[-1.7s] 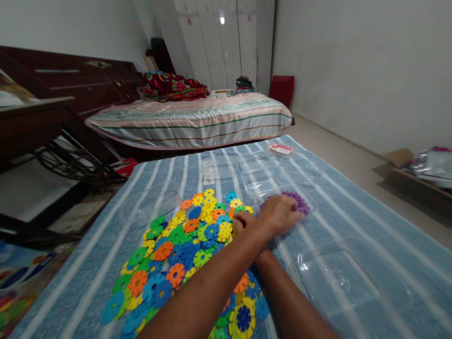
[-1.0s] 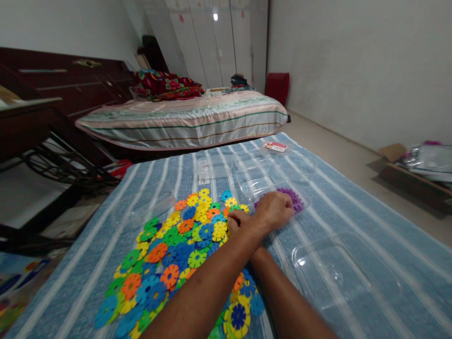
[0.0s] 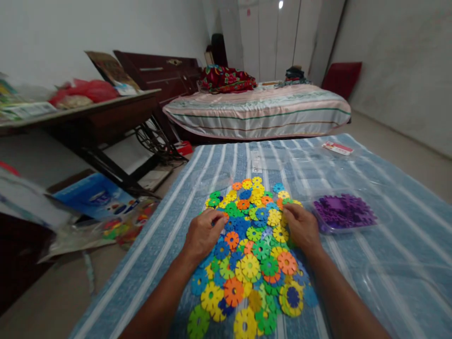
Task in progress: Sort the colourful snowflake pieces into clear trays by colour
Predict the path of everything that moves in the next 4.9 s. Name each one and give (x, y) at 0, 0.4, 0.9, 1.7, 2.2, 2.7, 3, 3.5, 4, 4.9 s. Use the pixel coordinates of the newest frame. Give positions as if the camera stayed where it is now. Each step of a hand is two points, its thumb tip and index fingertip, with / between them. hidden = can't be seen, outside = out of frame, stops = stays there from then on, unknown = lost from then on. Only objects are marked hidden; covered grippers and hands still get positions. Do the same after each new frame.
pile of mixed-colour snowflake pieces: (249, 250) (245, 256) (243, 258) (243, 251) (245, 247) (238, 244) (240, 242) (240, 242) (240, 244) (237, 248)
left hand: (225, 217)/(226, 221) (248, 251)/(241, 233) (262, 256)/(259, 247) (238, 227)/(240, 221) (250, 230)/(253, 219) (276, 245)/(275, 223) (271, 247)/(268, 229) (269, 242)/(264, 227) (254, 264)/(261, 257) (215, 225)/(208, 218)
right hand: (285, 210)/(281, 209) (284, 213)/(284, 211) (285, 215)/(284, 213) (284, 213)/(283, 212) (283, 211)/(282, 211) (285, 208)/(283, 208) (286, 206)/(283, 206) (285, 207)/(282, 207) (285, 207)/(283, 208) (247, 242)/(242, 230)

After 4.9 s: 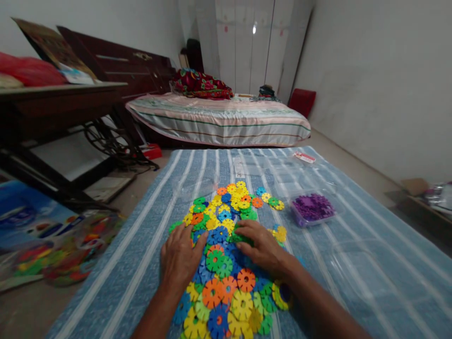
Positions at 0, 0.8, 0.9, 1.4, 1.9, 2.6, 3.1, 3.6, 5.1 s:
clear tray of purple snowflake pieces: (312, 209) (312, 209) (312, 209) (311, 206) (313, 205) (361, 205) (366, 205) (370, 203) (370, 203)
empty clear plastic tray: (305, 180) (305, 180) (305, 180) (305, 180) (305, 180) (305, 180) (305, 180) (310, 179) (302, 215)
pile of mixed-colour snowflake pieces: (227, 254) (226, 262) (226, 263) (237, 239) stops
left hand: (203, 233)/(193, 228) (204, 233)/(206, 230) (204, 233)/(207, 231) (209, 233)/(207, 227) stops
right hand: (238, 245)/(233, 235) (234, 254)/(231, 240) (245, 247)/(242, 236) (309, 226)/(305, 224) (328, 214)/(325, 217) (381, 215)/(372, 220) (352, 207)/(351, 208) (332, 184)/(327, 184) (321, 234)/(323, 242)

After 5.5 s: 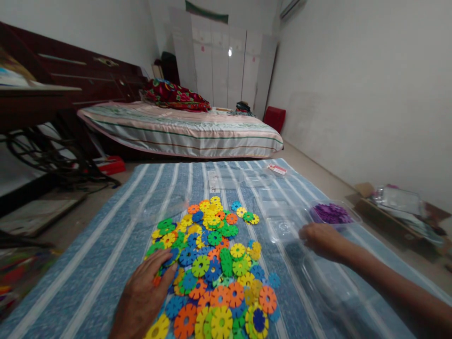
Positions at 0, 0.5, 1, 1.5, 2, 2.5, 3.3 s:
empty clear plastic tray: (285, 228) (289, 232) (288, 230) (288, 231) (289, 228) (286, 215) (283, 219)
right hand: (309, 241)/(306, 245) (296, 223)/(292, 221) (288, 217)/(285, 211) (295, 218)/(291, 217) (290, 218)/(288, 215) (284, 204)/(281, 203) (311, 241)/(300, 231)

